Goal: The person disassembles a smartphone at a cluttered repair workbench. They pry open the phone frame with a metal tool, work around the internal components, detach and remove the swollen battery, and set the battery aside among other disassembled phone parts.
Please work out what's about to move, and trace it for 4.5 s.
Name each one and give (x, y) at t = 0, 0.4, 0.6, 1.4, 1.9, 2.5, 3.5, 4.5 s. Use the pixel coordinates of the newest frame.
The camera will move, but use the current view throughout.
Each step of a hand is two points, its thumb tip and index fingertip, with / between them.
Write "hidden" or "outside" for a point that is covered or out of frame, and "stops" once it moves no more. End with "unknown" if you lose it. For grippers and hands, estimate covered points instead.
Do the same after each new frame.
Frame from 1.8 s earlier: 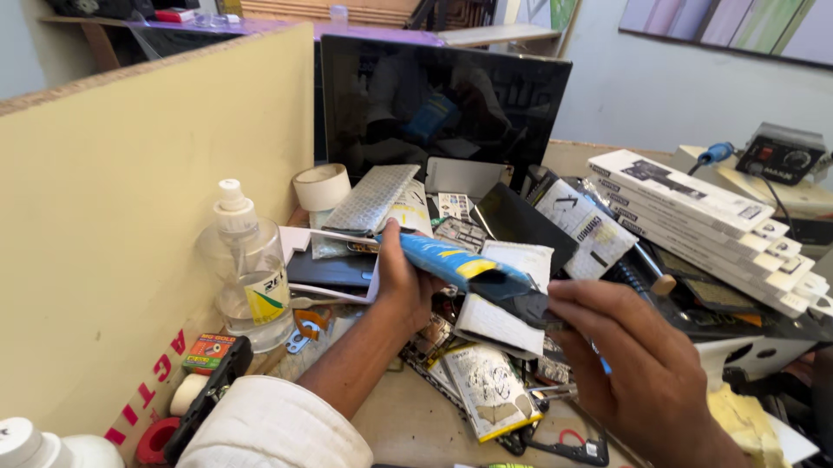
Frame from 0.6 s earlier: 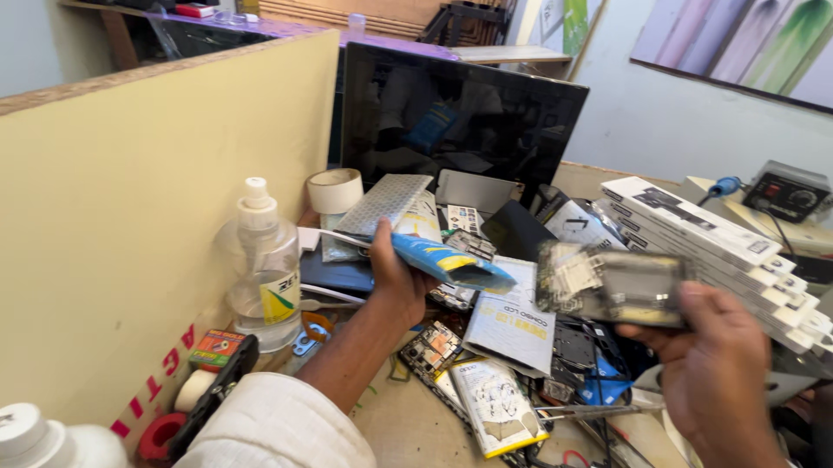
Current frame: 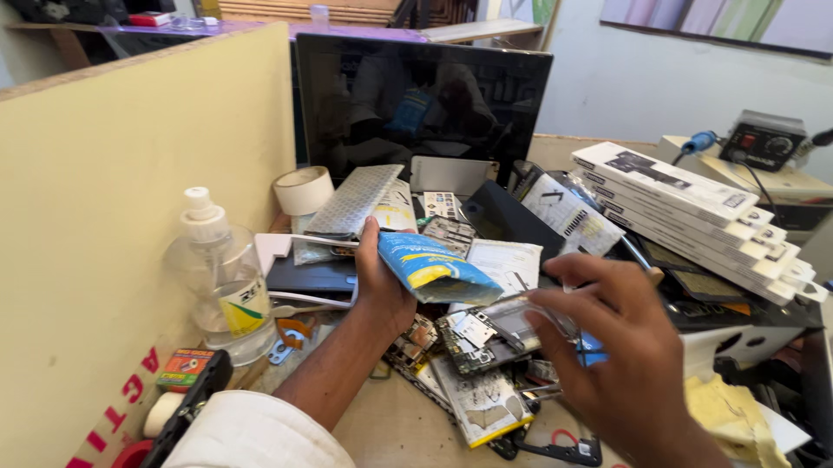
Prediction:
blue and yellow packet: (433, 268) (476, 284) (482, 288) (418, 254) (413, 264) (444, 263) (424, 245) (446, 239)
phone frame with circuit board: (501, 331) (518, 346) stops
black phone screen panel: hidden hidden hidden (583, 259) (528, 293) (511, 319) (518, 327) (534, 288)
left hand: (366, 217)/(414, 230) (415, 218)/(453, 244) (419, 221)/(453, 244) (365, 226)/(396, 225) (362, 222)/(399, 222) (360, 207)/(393, 206) (342, 214)/(374, 212) (435, 236)/(385, 198)
right hand: (532, 318)/(535, 295) (530, 334)/(536, 309) (536, 336)/(544, 326) (652, 271)/(652, 267) (581, 276)/(568, 286) (587, 276)/(568, 288) (532, 367)/(530, 303) (539, 312)/(562, 290)

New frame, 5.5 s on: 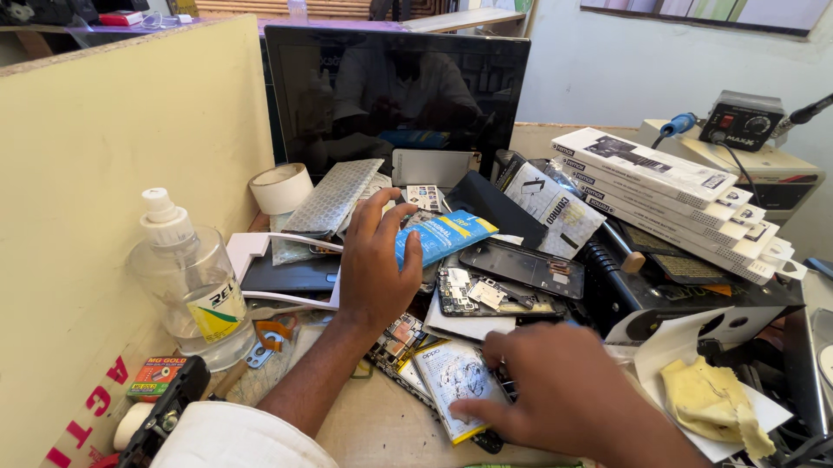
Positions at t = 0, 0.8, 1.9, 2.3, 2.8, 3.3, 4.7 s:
blue and yellow packet: (442, 235) (417, 243) stops
phone frame with circuit board: (495, 295) (486, 301) (482, 282) (481, 280) (494, 304) (496, 315) (505, 321)
silver battery with yellow edges: (459, 385) (506, 349) (549, 291) (540, 304) (550, 311) (546, 321) (554, 324)
left hand: (413, 236)/(409, 209) (464, 316)/(465, 259) (458, 314)/(486, 230) (447, 301)/(464, 216) (452, 315)/(478, 233) (464, 315)/(500, 261) (504, 295)/(516, 264)
right hand: (464, 399)/(498, 362) (563, 383)/(506, 331) (538, 324)/(511, 243) (525, 343)/(506, 257) (524, 292)/(535, 275) (513, 298)/(541, 297) (525, 300)/(543, 300)

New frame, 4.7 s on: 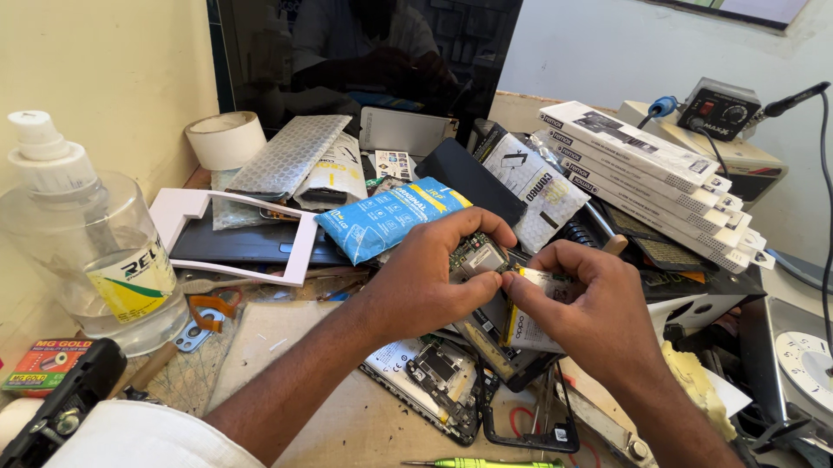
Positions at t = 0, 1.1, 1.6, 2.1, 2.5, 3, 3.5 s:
phone frame with circuit board: (492, 309) (483, 313) (462, 301) (479, 321) (480, 336) (478, 346) (472, 344)
silver battery with yellow edges: (540, 312) (528, 315) (510, 317) (517, 295) (537, 297) (547, 302) (523, 324)
left hand: (492, 279)/(508, 246) (479, 281)/(487, 260) (465, 270)/(471, 256) (471, 274)/(475, 267) (471, 279)/(474, 271) (461, 273)/(480, 268) (448, 261)/(472, 277)
right hand: (511, 285)/(528, 286) (501, 295)/(518, 272) (490, 358)/(479, 280) (529, 296)/(493, 278) (562, 270)/(543, 262) (558, 259)/(534, 260) (521, 279)/(514, 270)

